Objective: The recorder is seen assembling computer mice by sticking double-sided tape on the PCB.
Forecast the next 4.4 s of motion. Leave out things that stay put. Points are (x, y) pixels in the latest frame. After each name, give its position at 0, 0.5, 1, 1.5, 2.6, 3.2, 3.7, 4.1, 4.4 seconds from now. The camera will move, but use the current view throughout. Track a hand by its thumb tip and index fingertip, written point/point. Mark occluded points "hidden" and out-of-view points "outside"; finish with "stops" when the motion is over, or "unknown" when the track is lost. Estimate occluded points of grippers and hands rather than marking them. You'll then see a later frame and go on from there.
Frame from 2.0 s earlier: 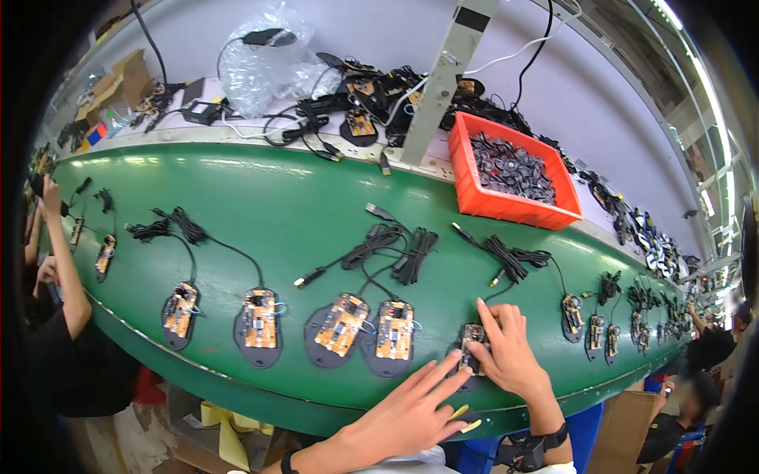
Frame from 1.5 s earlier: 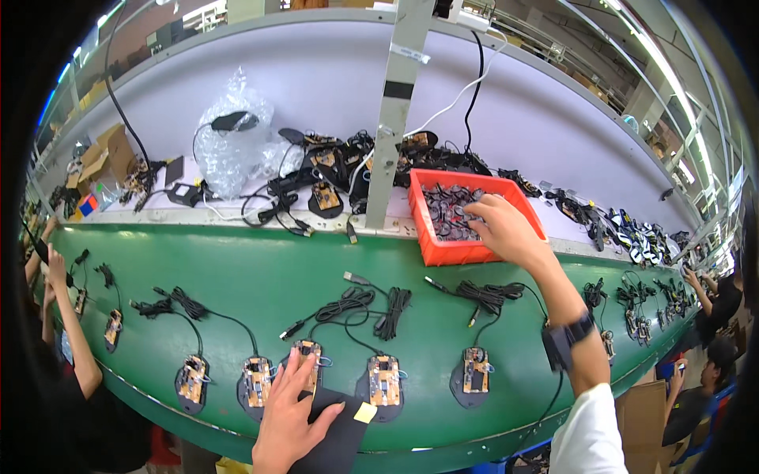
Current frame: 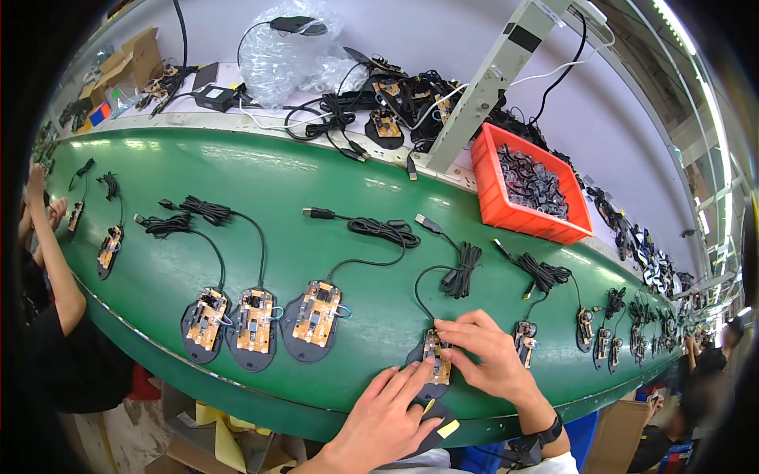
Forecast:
black tape sheet with yellow backing: (434, 429) (436, 430) (374, 430) (371, 427) (445, 438) (447, 433) (447, 436) (450, 435) (454, 435)
wired mouse base with circuit board: (433, 361) (439, 363) (448, 362) (448, 362) (452, 364) (455, 360) (460, 362) (463, 363) (469, 367)
small scroll wheel: (441, 339) (445, 338) (455, 342) (455, 342) (455, 342) (455, 342) (455, 342) (455, 342) (482, 348)
small black tape piece: hidden hidden hidden (444, 434) (508, 370) (504, 363) (503, 364) (495, 367) (492, 373)
left hand: (439, 425)/(408, 414) (442, 427)/(411, 416) (383, 422)/(376, 415) (372, 408)/(364, 408) (441, 435)/(417, 426) (443, 429)/(417, 419) (443, 430)/(417, 424) (446, 430)/(420, 425) (450, 435)/(424, 427)
right hand: (445, 356)/(440, 335) (449, 352)/(439, 329) (409, 424)/(414, 406) (403, 432)/(405, 432) (457, 377)/(457, 368) (456, 375)/(459, 365) (454, 370)/(491, 327) (465, 371)/(495, 333) (469, 384)/(492, 342)

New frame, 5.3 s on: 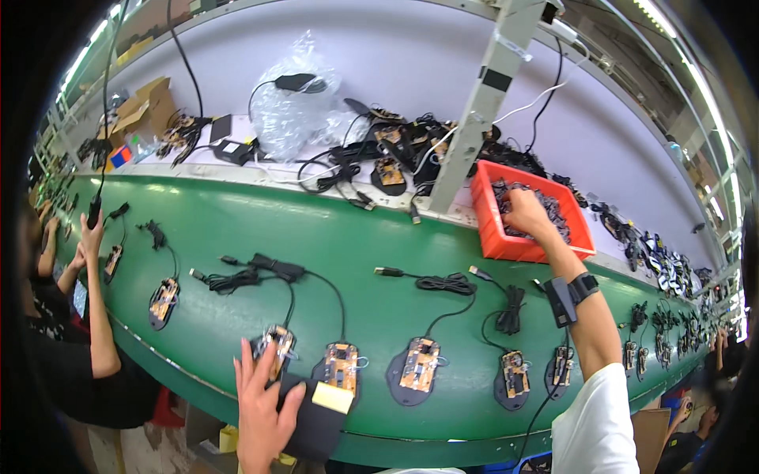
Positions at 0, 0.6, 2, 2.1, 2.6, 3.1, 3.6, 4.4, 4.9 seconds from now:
black tape sheet with yellow backing: (315, 415) (382, 440) (375, 440) (373, 441) (382, 442) (432, 452) (432, 452) (434, 456) (376, 436)
wired mouse base with circuit board: (415, 371) (415, 371) (415, 371) (415, 371) (415, 371) (433, 369) (437, 366) (438, 370) (438, 373)
small black tape piece: hidden hidden hidden (388, 421) (414, 441) (437, 383) stops
left hand: (300, 392)/(287, 388) (371, 433)/(350, 419) (368, 423)/(359, 429) (367, 423)/(356, 434) (368, 414)/(351, 434) (429, 438)/(405, 432) (434, 433)/(407, 431) (435, 438)/(411, 433) (364, 417)/(341, 415)
right hand: (505, 215)/(505, 204) (453, 360)/(448, 334) (397, 431)/(396, 409) (391, 433)/(392, 416) (413, 444)/(414, 440) (442, 382)/(443, 375) (439, 384)/(441, 378) (452, 374)/(485, 334) (428, 398)/(431, 365)

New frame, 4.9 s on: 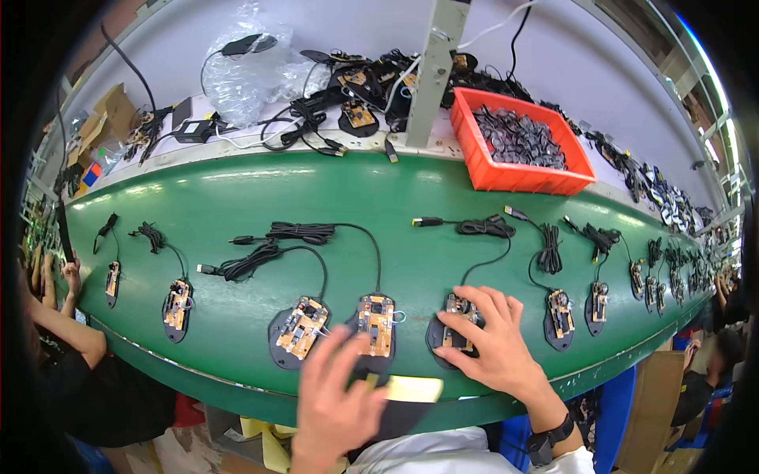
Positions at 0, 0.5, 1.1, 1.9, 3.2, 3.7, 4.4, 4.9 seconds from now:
black tape sheet with yellow backing: (400, 406) (347, 384) (419, 420) (429, 416) (392, 421) (391, 423) (458, 413) (464, 409)
wired mouse base with circuit board: (455, 328) (526, 308) stops
wired mouse base with circuit board: (374, 331) (374, 331) (388, 333) (406, 338) (427, 336) (427, 336) (436, 332) (442, 330)
wired mouse base with circuit board: (299, 331) (284, 314) (310, 323) stops
small scroll wheel: (461, 302) (546, 283) stops
small scroll wheel: hidden hidden (414, 305) (409, 309) (449, 306) stops
small black tape piece: (458, 337) (543, 311) stops
small black tape piece: hidden hidden hidden hidden hidden (393, 411) (440, 346) (443, 343)
left hand: (383, 388)/(359, 390) (317, 352)/(306, 351) (406, 405)/(386, 401) (426, 398)/(399, 400) (382, 402)/(375, 412) (371, 397)/(362, 410) (434, 404)/(421, 401) (440, 395)/(425, 395)
right hand: (446, 354)/(444, 318) (508, 154)/(509, 142) (425, 320)/(417, 292) (420, 327)/(415, 301) (400, 400)/(396, 402) (418, 408)/(410, 411) (450, 342)/(451, 334) (451, 345)/(451, 336)

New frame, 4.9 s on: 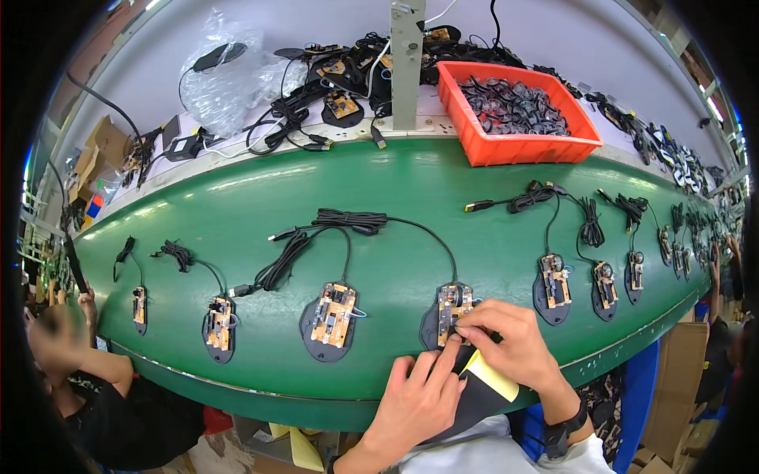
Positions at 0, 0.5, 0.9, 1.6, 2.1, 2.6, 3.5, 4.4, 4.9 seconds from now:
black tape sheet with yellow backing: (480, 397) (480, 396) (482, 396) (416, 393) (446, 346) (459, 336) (473, 372) (481, 369) (438, 387)
wired mouse base with circuit board: (451, 318) (454, 318) (456, 318) (569, 269) stops
wired mouse base with circuit board: (330, 321) (330, 321) (330, 321) (376, 317) (419, 295) (432, 289) (434, 304) (446, 303) (451, 312)
small scroll wheel: (458, 294) (458, 294) (462, 296) (560, 249) stops
small scroll wheel: hidden hidden hidden hidden hidden hidden (434, 284) (446, 277) (464, 292)
small black tape piece: (457, 329) (459, 328) (462, 325) (560, 269) stops
left hand: (456, 384)/(440, 385) (455, 385)/(441, 384) (458, 381)/(443, 380) (385, 387)/(373, 385) (433, 361)/(418, 357) (449, 353)/(433, 346) (453, 360)/(439, 354) (462, 359)/(450, 348) (417, 409)/(401, 404)
right hand: (462, 332)/(461, 323) (463, 322)/(482, 269) (476, 331)/(481, 281) (523, 190)/(522, 175) (509, 103)/(504, 94) (485, 265)/(471, 250) (439, 299)/(436, 279) (445, 291)/(440, 266) (460, 377)/(445, 349)

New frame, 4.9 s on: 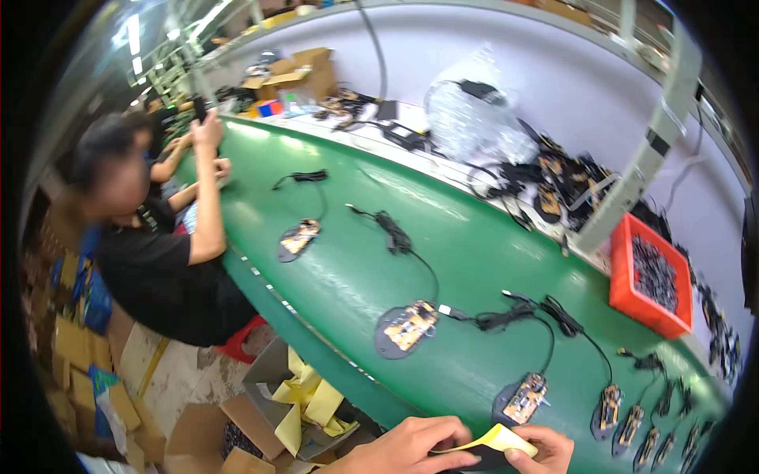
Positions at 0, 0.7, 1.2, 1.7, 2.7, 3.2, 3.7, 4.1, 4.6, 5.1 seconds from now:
black tape sheet with yellow backing: (489, 450) (483, 431) (475, 446) (445, 457) outside outside outside outside outside (423, 418)
wired mouse base with circuit board: (521, 401) (521, 401) (521, 401) (521, 401) (527, 416) (528, 416) (525, 416) (529, 417) (529, 417) (594, 404)
wired mouse base with circuit board: (406, 328) (406, 328) (406, 328) (406, 328) (406, 328) (406, 328) (406, 328) (406, 328) (406, 328) (431, 352)
small scroll wheel: (535, 382) (535, 382) (535, 382) (535, 382) (535, 382) (535, 382) (535, 382) (535, 382) (535, 382) (598, 386)
left hand: (472, 455)/(461, 446) (479, 455)/(467, 440) (468, 444)/(467, 431) (434, 445)/(429, 440) outside/(480, 466) outside/(482, 463) outside/(479, 462) outside/(475, 463) outside/(477, 462) (417, 404)/(392, 397)
right hand: (500, 454)/(506, 428) (499, 440)/(503, 414) (495, 448)/(513, 424) (470, 459)/(485, 445) (535, 433)/(538, 421) (532, 434)/(536, 420) (532, 432)/(540, 415) (529, 427)/(580, 387) (529, 444)/(574, 402) (591, 398)/(607, 371)

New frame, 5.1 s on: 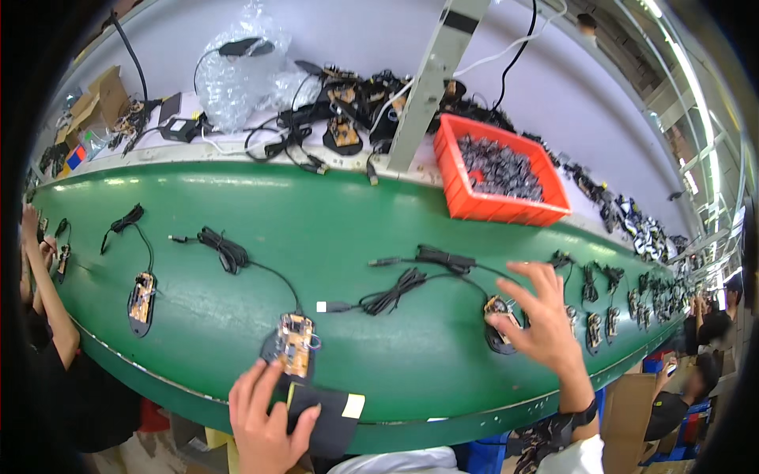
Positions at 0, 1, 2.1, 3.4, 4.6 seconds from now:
black tape sheet with yellow backing: (326, 418) (367, 416) (367, 429) (340, 427) (346, 437)
wired mouse base with circuit board: (292, 347) (322, 347) (346, 355) (363, 353) (363, 353)
small scroll wheel: hidden (492, 170) (351, 331) (367, 328) (367, 328)
left hand: (312, 408)/(284, 413) (354, 408)/(331, 390) (364, 417)/(323, 420) (335, 422)/(320, 414) (334, 413)/(324, 423)
right hand: (495, 316)/(500, 284) (494, 176)/(490, 163) (350, 347)/(341, 321) (377, 421)/(366, 384) (371, 430)/(373, 422)

